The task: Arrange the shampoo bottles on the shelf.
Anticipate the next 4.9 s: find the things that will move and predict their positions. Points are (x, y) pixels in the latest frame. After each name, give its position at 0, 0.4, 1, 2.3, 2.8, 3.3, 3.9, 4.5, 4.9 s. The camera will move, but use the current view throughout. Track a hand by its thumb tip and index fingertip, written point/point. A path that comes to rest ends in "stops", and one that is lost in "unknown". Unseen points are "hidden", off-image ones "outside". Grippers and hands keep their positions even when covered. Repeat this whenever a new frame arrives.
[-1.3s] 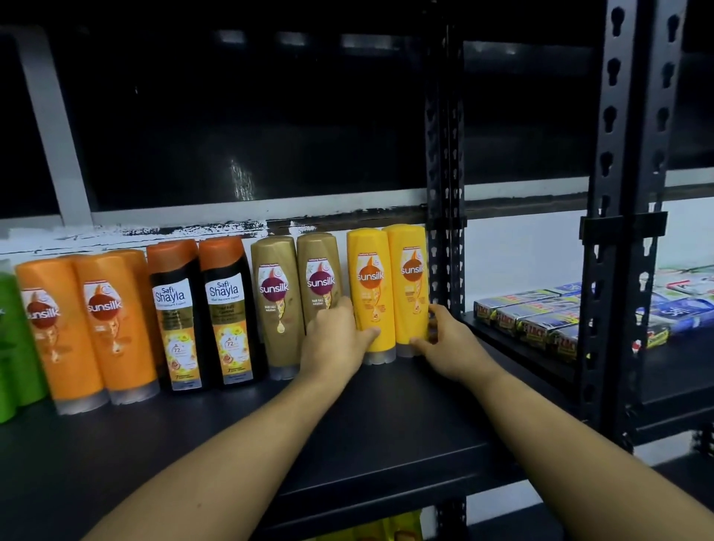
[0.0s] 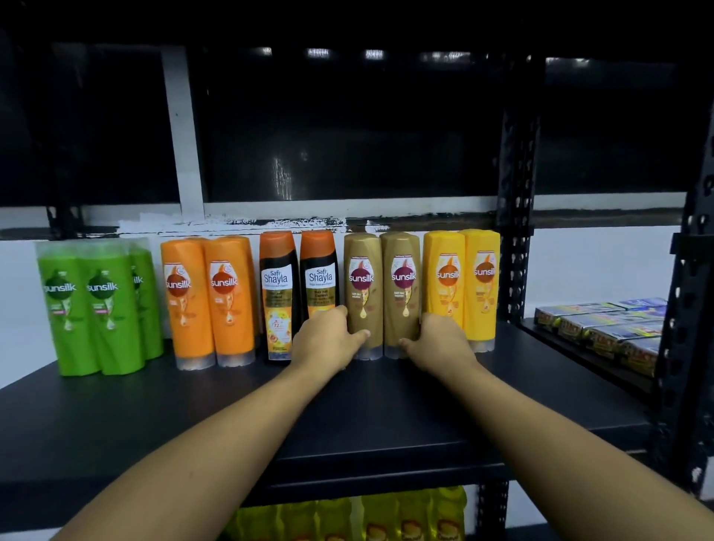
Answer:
gold Sunsilk bottle: (402, 296) (401, 295) (400, 294) (377, 302) stops
left hand: (366, 329)/(347, 329) (366, 327)/(347, 328) (371, 334)/(351, 349) (282, 337)/(269, 329) (283, 339)/(267, 327) (280, 338)/(262, 333) (273, 366)/(254, 370) (167, 389)/(169, 368) (196, 345)/(176, 309)
right hand: (400, 338)/(417, 329) (398, 335)/(415, 327) (400, 338)/(416, 337) (321, 343)/(336, 342) (316, 340)/(336, 339) (316, 341)/(336, 337) (310, 363)/(318, 368) (202, 395)/(219, 365) (194, 346)/(230, 317)

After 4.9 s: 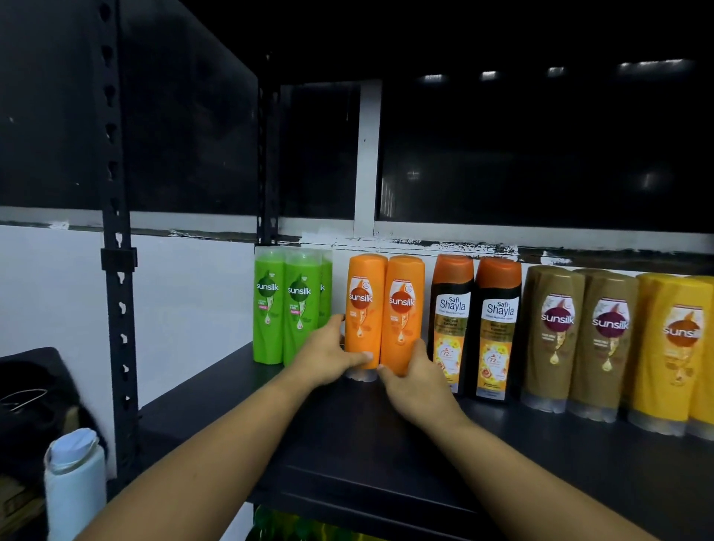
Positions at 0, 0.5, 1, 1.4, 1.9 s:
left hand: (372, 359)/(351, 320) (368, 352)/(348, 318) (381, 241)/(380, 231) (388, 262)/(387, 260) (383, 261)/(377, 258)
right hand: (377, 362)/(406, 337) (383, 363)/(400, 335) (400, 249)/(400, 239) (394, 260)/(399, 257) (387, 258)/(394, 256)

